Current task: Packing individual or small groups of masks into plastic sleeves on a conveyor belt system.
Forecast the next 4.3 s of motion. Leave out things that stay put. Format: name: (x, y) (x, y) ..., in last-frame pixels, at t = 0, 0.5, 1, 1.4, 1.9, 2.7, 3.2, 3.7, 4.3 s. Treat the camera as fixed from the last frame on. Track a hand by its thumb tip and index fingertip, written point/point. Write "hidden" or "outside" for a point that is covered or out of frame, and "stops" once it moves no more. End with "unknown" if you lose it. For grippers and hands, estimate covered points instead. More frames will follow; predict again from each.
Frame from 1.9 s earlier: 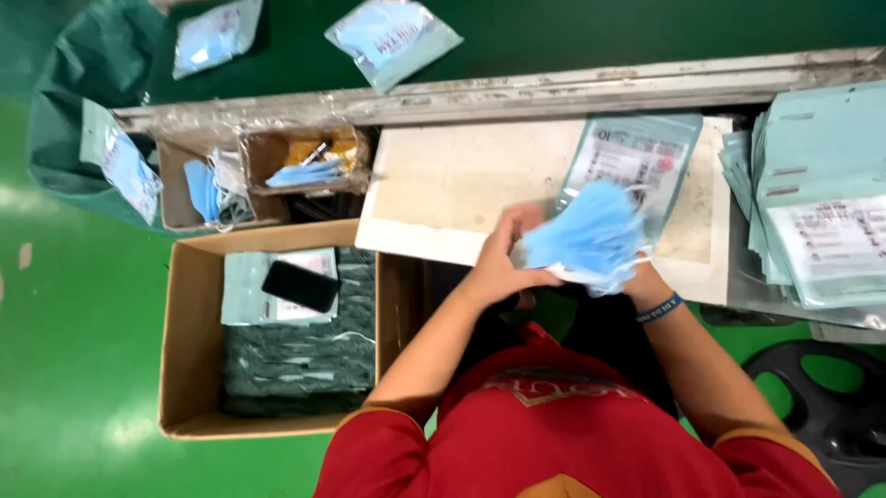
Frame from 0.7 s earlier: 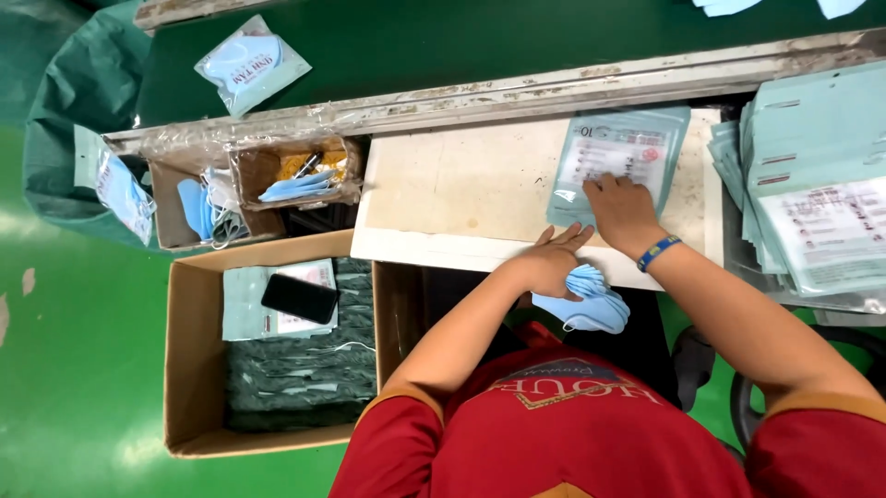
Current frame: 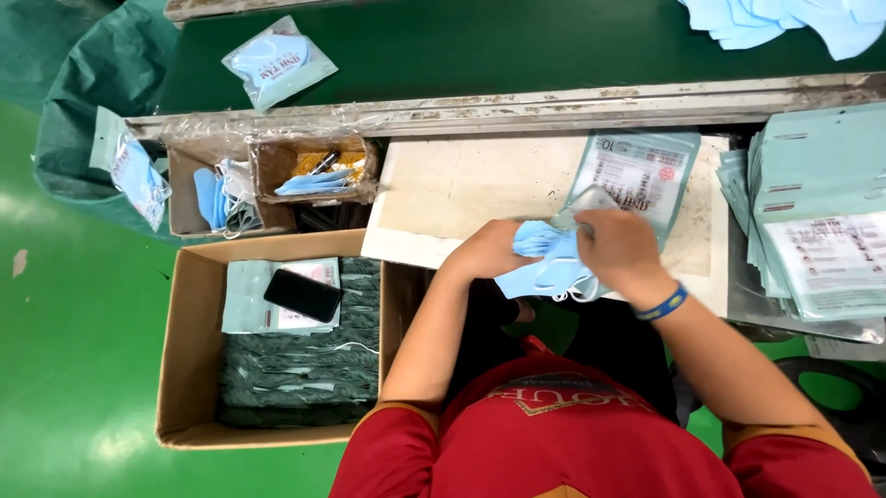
stack of blue masks: (550, 261) (556, 209) (570, 230) (594, 229) (583, 337) (605, 354) (603, 328) (636, 273) (382, 50)
printed plastic sleeve: (623, 201) (604, 177) (640, 200) (619, 216) (584, 335) (606, 351) (604, 322) (637, 264) (384, 52)
stack of blue masks: (782, 21) (782, 21) (782, 21) (782, 21) (782, 21) (782, 21) (782, 21) (782, 21) outside
left hand: (541, 260)/(547, 234) (546, 226)/(545, 220) (564, 257)/(563, 241) (558, 263)/(578, 244) (579, 350)/(577, 340) (577, 315)/(575, 306) (584, 297)/(581, 289) (567, 258)/(550, 259) (459, 139)/(461, 134)
right hand: (579, 235)/(574, 224) (550, 262)/(551, 222) (571, 264)/(581, 214) (566, 280)/(567, 232) (594, 343)/(581, 318) (595, 307)/(592, 303) (613, 295)/(608, 286) (669, 232)/(664, 225) (637, 23)/outside

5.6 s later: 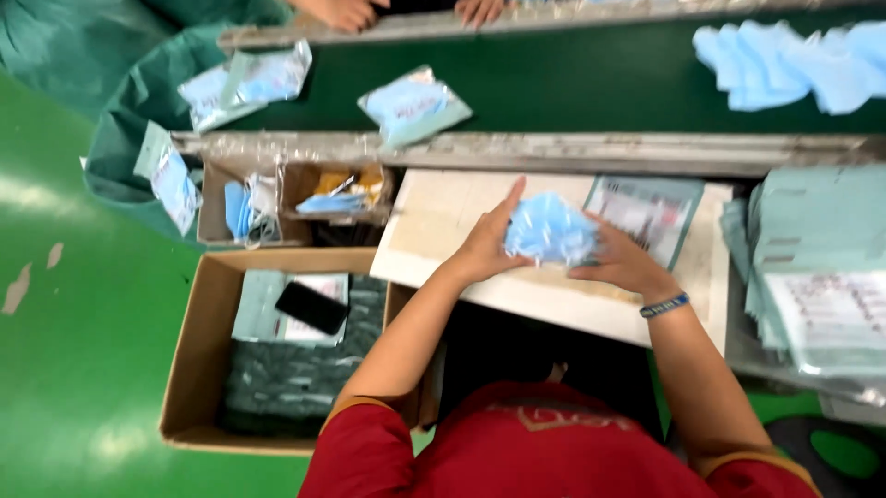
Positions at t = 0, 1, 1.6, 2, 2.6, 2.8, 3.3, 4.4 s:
stack of blue masks: (551, 230) (534, 273) (538, 287) (558, 283) (571, 304) (563, 295) (568, 314) (579, 320)
printed plastic sleeve: (640, 221) (640, 221) (640, 221) (640, 221) (640, 221) (640, 221) (640, 221) (625, 252)
left hand: (541, 262)/(517, 174) (537, 309)/(527, 256) (539, 319)/(527, 267) (554, 317)/(547, 265) (546, 308)/(544, 274) (538, 342)/(520, 252) (547, 353)/(550, 324) (558, 321)/(575, 304)
right hand: (577, 268)/(576, 201) (546, 309)/(556, 273) (552, 321)/(564, 275) (553, 318)/(564, 284) (541, 299)/(542, 286) (535, 329)/(531, 315) (548, 349)/(541, 325) (606, 265)/(593, 267)

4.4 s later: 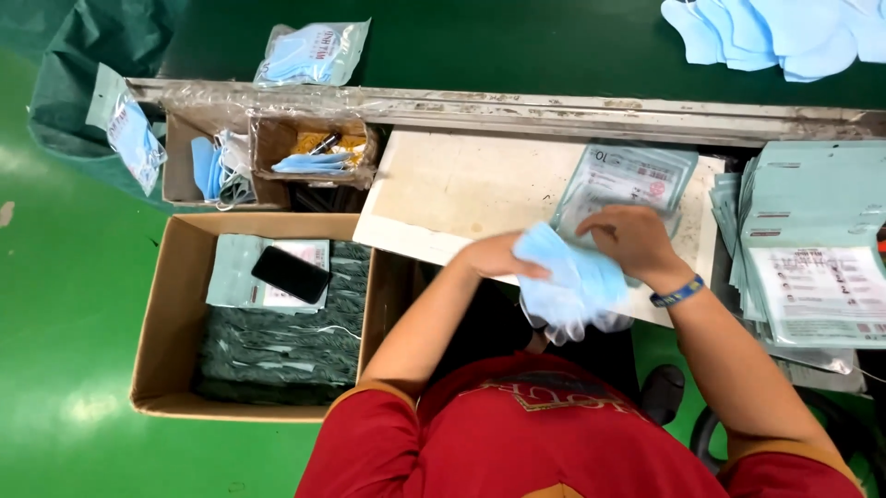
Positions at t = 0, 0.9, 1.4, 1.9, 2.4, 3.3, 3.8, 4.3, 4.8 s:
stack of blue masks: (570, 279) (574, 235) (625, 290) (589, 322) (588, 322) (572, 212) (338, 2) stops
printed plastic sleeve: (619, 210) (629, 229) (607, 290) (587, 312) (585, 307) (577, 205) (332, 8) stops
left hand: (549, 281)/(565, 265) (561, 256)/(560, 246) (574, 310)/(596, 303) (573, 302)/(579, 294) (576, 305)/(579, 280) (517, 193)/(523, 186) (527, 154)/(537, 141) (583, 261)/(598, 241) (565, 333)/(583, 312)
right hand: (598, 224)/(586, 227) (558, 274)/(568, 223) (553, 343)/(527, 306) (590, 282)/(587, 272) (596, 291)/(591, 271) (705, 244)/(733, 208) (696, 245)/(688, 234) (657, 265)/(642, 260) (639, 273)/(629, 267)

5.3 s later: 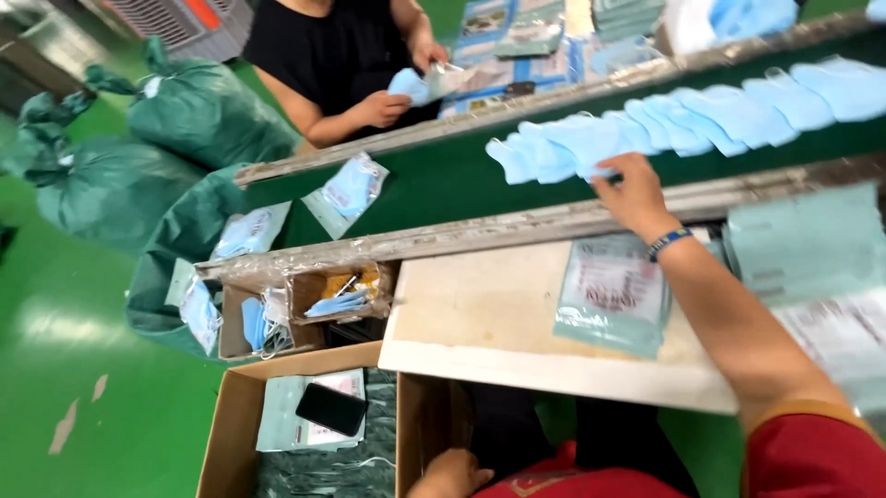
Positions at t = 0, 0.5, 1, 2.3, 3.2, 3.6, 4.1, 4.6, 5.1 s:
stack of blue masks: (570, 149) (572, 141) (570, 169) (511, 371) (567, 434) (524, 378) (525, 348) (558, 359) (544, 421)
printed plastic sleeve: (613, 293) (613, 293) (613, 293) (613, 293) (586, 305) (577, 323) (603, 309) (562, 363) (553, 413)
left hand: (487, 463)/(468, 463) (515, 162)/(489, 169) (558, 198)/(535, 170) (519, 416)/(512, 350) (582, 440)/(588, 417) (527, 371)/(535, 351) (543, 351)/(542, 329) (549, 373)/(572, 366) (537, 393)/(536, 374)
right hand: (591, 184)/(595, 173) (585, 175)/(616, 151) (609, 172)/(599, 161) (535, 406)/(532, 365) (590, 340)/(580, 324) (585, 339)/(569, 333) (549, 362)/(542, 321) (540, 414)/(526, 391) (581, 389)/(580, 378)

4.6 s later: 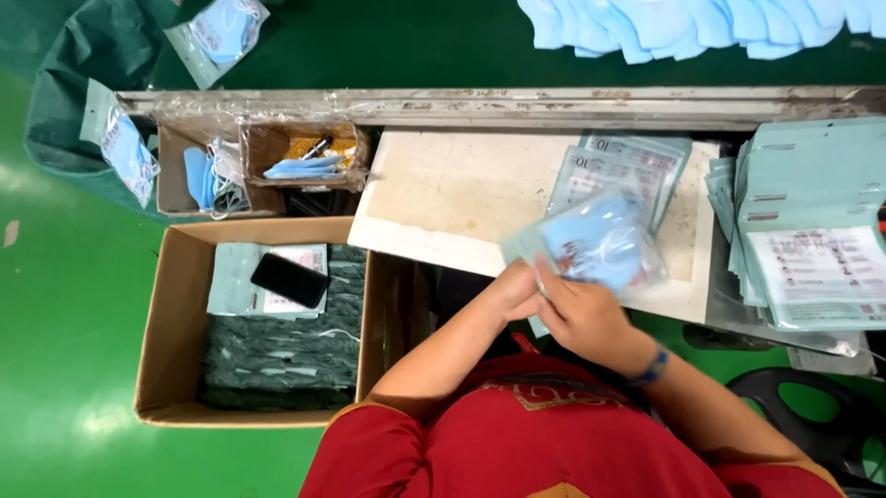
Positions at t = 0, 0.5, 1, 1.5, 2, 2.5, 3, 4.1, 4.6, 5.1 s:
stack of blue masks: (595, 241) (577, 298) (584, 306) (588, 307) (568, 266) (203, 48) stops
printed plastic sleeve: (587, 245) (577, 292) (588, 303) (593, 302) (572, 255) (203, 54) stops
stack of blue masks: hidden hidden hidden (767, 13) (767, 13) (767, 13) outside (574, 94) (488, 244) (522, 238)
left hand: (560, 254)/(582, 249) (567, 273)/(571, 253) (559, 283)/(554, 272) (584, 284)/(581, 275) (545, 220)/(550, 212) (495, 217)/(476, 188) (498, 230)/(487, 211) (561, 158)/(557, 84) (513, 251)/(507, 197) (509, 251)/(509, 208)
right hand: (550, 292)/(542, 269) (591, 272)/(591, 262) (622, 280)/(620, 273) (613, 288)/(613, 278) (675, 233)/(658, 227) (649, 166)/(653, 139) outside (602, 155)/(620, 93) (512, 246)/(520, 214) (545, 242)/(547, 210)

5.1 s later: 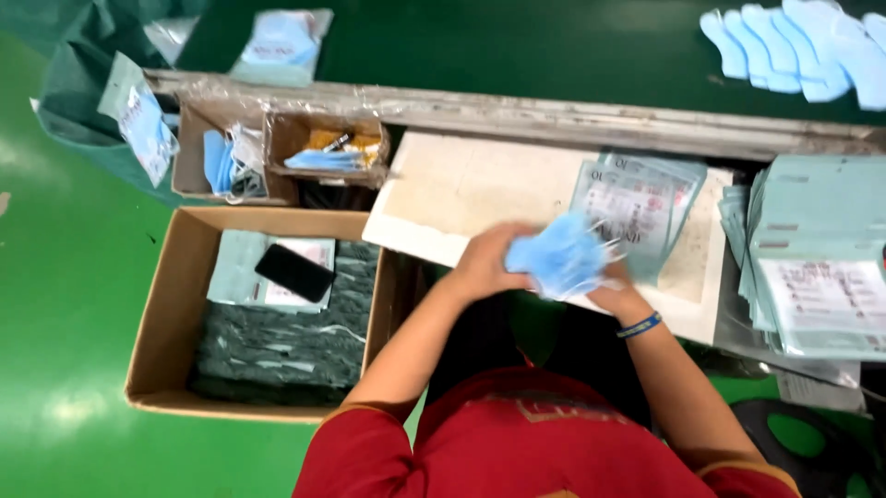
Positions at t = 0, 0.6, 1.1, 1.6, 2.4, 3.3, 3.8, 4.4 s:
stack of blue masks: (561, 256) (572, 309) (594, 335) (583, 315) (553, 264) (577, 321) (596, 343) (447, 90)
printed plastic sleeve: (623, 214) (623, 214) (617, 233) (615, 247) (627, 240) (575, 318) (595, 335) (445, 98)
left hand: (527, 275)/(529, 234) (536, 326)/(540, 291) (588, 341)/(607, 312) (568, 325)/(588, 301) (543, 263)/(552, 237) (573, 332)/(573, 329) (584, 318)/(579, 311) (430, 167)/(441, 183)
right hand: (562, 268)/(565, 238) (566, 312)/(561, 288) (613, 287)/(618, 287) (613, 252)/(597, 251) (571, 262)/(579, 232) (590, 326)/(587, 301) (601, 318)/(606, 315) (714, 168)/(741, 140)

